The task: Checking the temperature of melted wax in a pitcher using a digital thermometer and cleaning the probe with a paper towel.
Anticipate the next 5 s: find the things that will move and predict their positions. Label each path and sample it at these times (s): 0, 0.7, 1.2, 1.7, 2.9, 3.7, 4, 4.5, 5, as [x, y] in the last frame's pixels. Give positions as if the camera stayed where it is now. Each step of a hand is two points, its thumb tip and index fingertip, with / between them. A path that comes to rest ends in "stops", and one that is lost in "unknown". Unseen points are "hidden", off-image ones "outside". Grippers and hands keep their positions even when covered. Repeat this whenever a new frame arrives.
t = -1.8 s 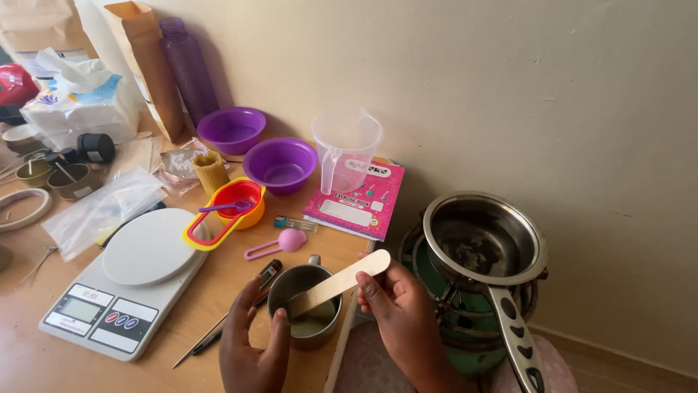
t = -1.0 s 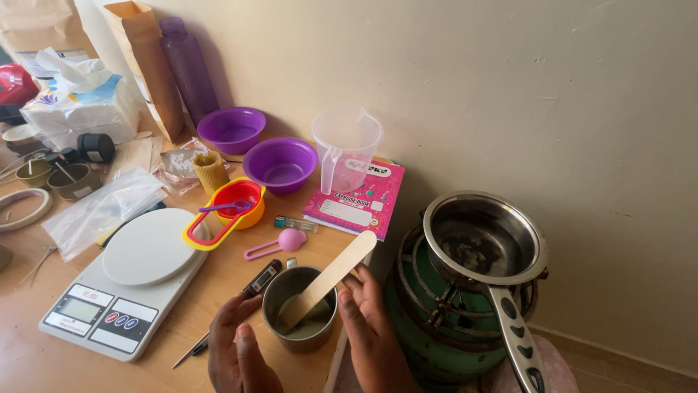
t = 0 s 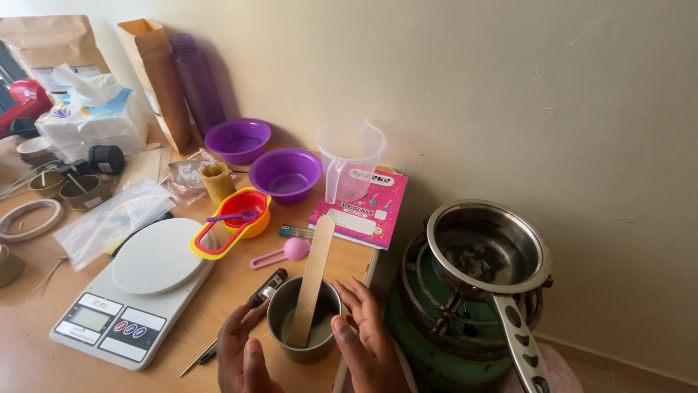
digital probe thermometer: [254, 300] [254, 300] [254, 300] [254, 300] [254, 300] [255, 298] [231, 286] [292, 338] [316, 321]
left hand: [253, 340]/[249, 305] [266, 340]/[255, 303] [255, 340]/[259, 306] [250, 335]/[249, 312] [255, 329]/[258, 304] [268, 303]/[258, 285] [244, 291]/[236, 271] [309, 346]/[304, 303] [279, 333]/[271, 335]
right hand: [340, 319]/[347, 279] [348, 329]/[357, 285] [342, 337]/[351, 290] [357, 329]/[358, 294] [350, 337]/[348, 303] [375, 315]/[374, 287] [385, 314]/[385, 284] [334, 340]/[327, 319] [357, 326]/[355, 311]

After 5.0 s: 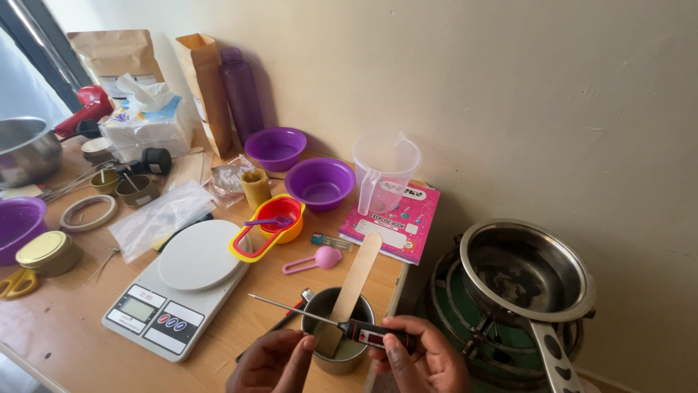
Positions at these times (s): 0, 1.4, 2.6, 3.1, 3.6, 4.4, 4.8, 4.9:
digital probe thermometer: [349, 329] [390, 295] hidden hidden [371, 295] [332, 312] [318, 323] [319, 323]
white paper towel: [145, 94] [145, 94] [152, 93] [115, 70] [198, 175] [291, 277] [317, 287] [317, 288]
left hand: [311, 337]/[302, 338] [176, 163]/[172, 167] [158, 90]/[146, 97] [133, 90]/[129, 90] [204, 196]/[184, 197] [273, 311]/[275, 297] [268, 317]/[301, 302] [274, 322]/[295, 310]
right hand: [388, 337]/[385, 322] [483, 208]/[457, 224] unknown

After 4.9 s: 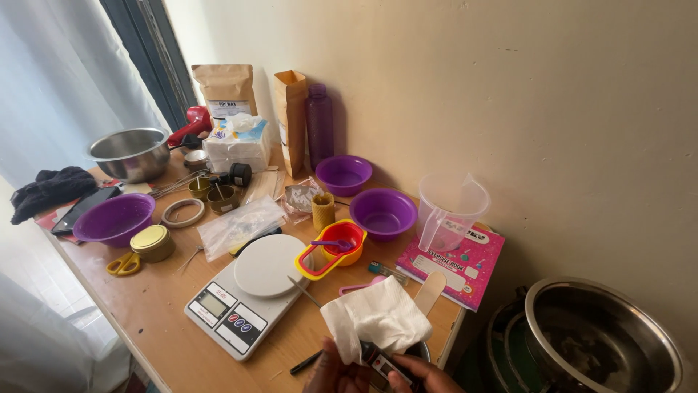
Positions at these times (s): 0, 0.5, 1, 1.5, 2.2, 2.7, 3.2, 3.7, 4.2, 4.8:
digital probe thermometer: [370, 353] [358, 349] [367, 345] [390, 344] [399, 346] [420, 336] [405, 333] [453, 332] [446, 343] [402, 349]
white paper towel: [375, 318] [351, 314] [359, 300] [347, 283] [369, 294] [364, 272] [368, 276] [300, 263] [333, 274] [364, 302]
left hand: [326, 342]/[346, 334] [325, 336]/[331, 327] [333, 319]/[345, 306] [320, 292]/[332, 279] [343, 309]/[355, 297] [340, 283]/[352, 270] [345, 293]/[355, 289] [285, 280]/[293, 262] [331, 293]/[323, 262] [344, 295]/[360, 278]
right hand: [389, 374]/[386, 354] [377, 363]/[377, 349] [390, 362]/[388, 350] [416, 360]/[412, 346] [424, 361]/[421, 347] [446, 349]/[447, 332] [430, 351]/[432, 335] [481, 355]/[476, 335] [475, 364]/[470, 344] [426, 374]/[430, 353]

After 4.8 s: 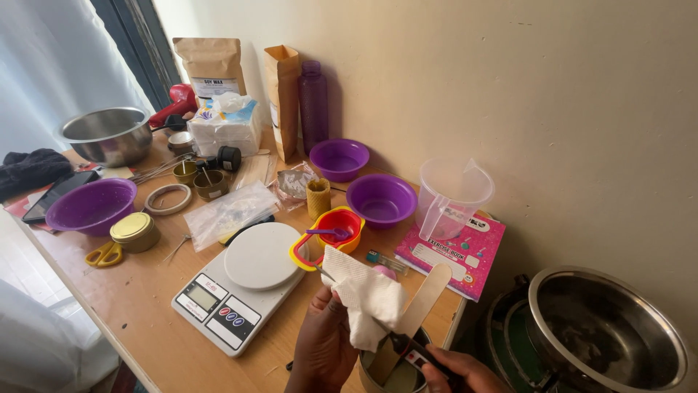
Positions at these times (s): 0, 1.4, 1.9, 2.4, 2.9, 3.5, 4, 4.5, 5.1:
digital probe thermometer: [400, 343] [389, 351] [385, 344] [463, 326] [472, 330] [481, 330] [493, 335] [496, 362] [484, 357]
white paper towel: [362, 296] [326, 291] [337, 293] [304, 288] [325, 282] [332, 289] stops
black probe cover with red clip: [291, 366] [291, 366] [291, 366] [291, 366] [291, 366] [334, 332] [329, 285] [345, 283] [365, 294]
left hand: [341, 289]/[358, 270] [313, 288]/[324, 274] [317, 289]/[327, 284] [297, 267]/[298, 265] [322, 289]/[328, 284] [351, 331]/[347, 331] [336, 284]/[341, 274] [362, 289]/[371, 287] [382, 307]/[400, 310]
right hand: [425, 368]/[429, 346] [419, 374]/[419, 351] [410, 371]/[413, 348] [494, 347]/[483, 330] [502, 356]/[490, 338] [511, 356]/[499, 337] [533, 374]/[524, 343] outside/[561, 360] outside/[537, 359]

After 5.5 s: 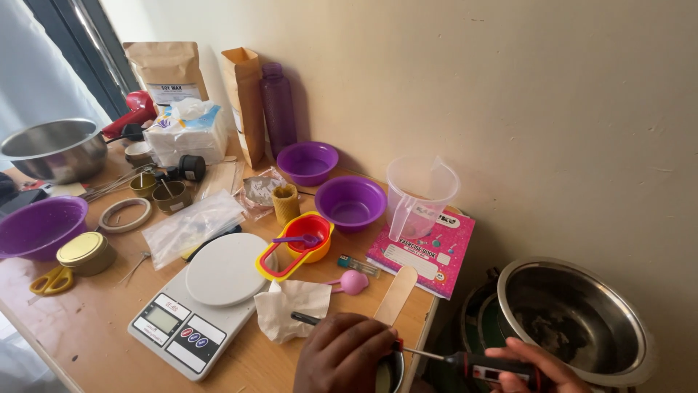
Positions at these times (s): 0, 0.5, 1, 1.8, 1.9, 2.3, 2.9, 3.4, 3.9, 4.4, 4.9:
digital probe thermometer: [456, 361] [428, 355] [430, 346] [424, 347] [423, 348] [420, 351] [430, 347] [437, 350] [428, 347] [426, 351] [432, 358]
black probe cover with red clip: [345, 331] [351, 340] [350, 341] [339, 337] [338, 337] [341, 337] [350, 338] [359, 343] [350, 340] [350, 342] [354, 347]
left hand: [388, 343]/[396, 335] [395, 349]/[402, 338] [396, 343]/[400, 335] [382, 349]/[393, 343] [382, 349]/[393, 346] [384, 350]/[393, 352] [385, 329]/[382, 331] [413, 351]/[393, 343] [402, 343]/[385, 342] [396, 340]/[382, 350] [399, 345]/[386, 354]
right hand: [504, 379]/[507, 342] [491, 373]/[482, 330] [495, 364]/[491, 325] [488, 367]/[479, 337] unknown

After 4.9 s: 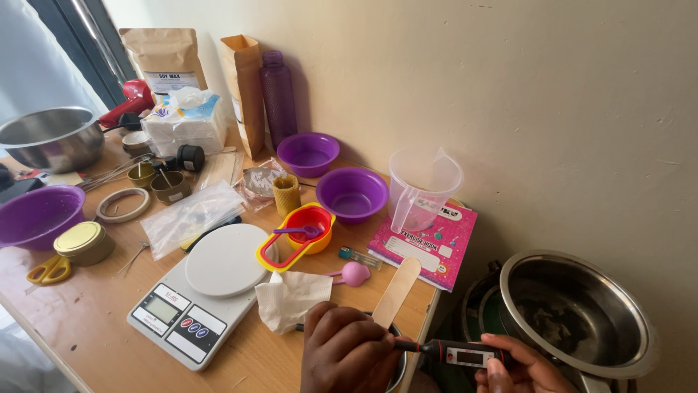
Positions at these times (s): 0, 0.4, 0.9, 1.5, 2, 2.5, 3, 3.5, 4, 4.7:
digital probe thermometer: [433, 349] [431, 345] [428, 345] [429, 343] [427, 342] [446, 330] [501, 332] [516, 341] [500, 343] [489, 348]
black probe cover with red clip: [358, 337] [355, 336] [354, 336] [356, 337] [355, 338] [330, 314] [281, 310] [277, 324] stops
left hand: [403, 335]/[389, 345] [401, 332]/[387, 344] [402, 334]/[387, 343] [402, 333]/[387, 342] [395, 333]/[382, 341] [360, 311]/[356, 325] [308, 298]/[300, 294] [354, 341]/[350, 288] [344, 278]/[342, 305] [341, 274]/[342, 298]
right hand: [488, 363]/[481, 338] [491, 362]/[481, 332] [492, 365]/[485, 329] [495, 363]/[489, 329] [493, 365]/[488, 327] [511, 348]/[508, 320] [574, 353]/[568, 322] [598, 359]/[589, 327] [577, 358]/[569, 326] [564, 358]/[562, 327]

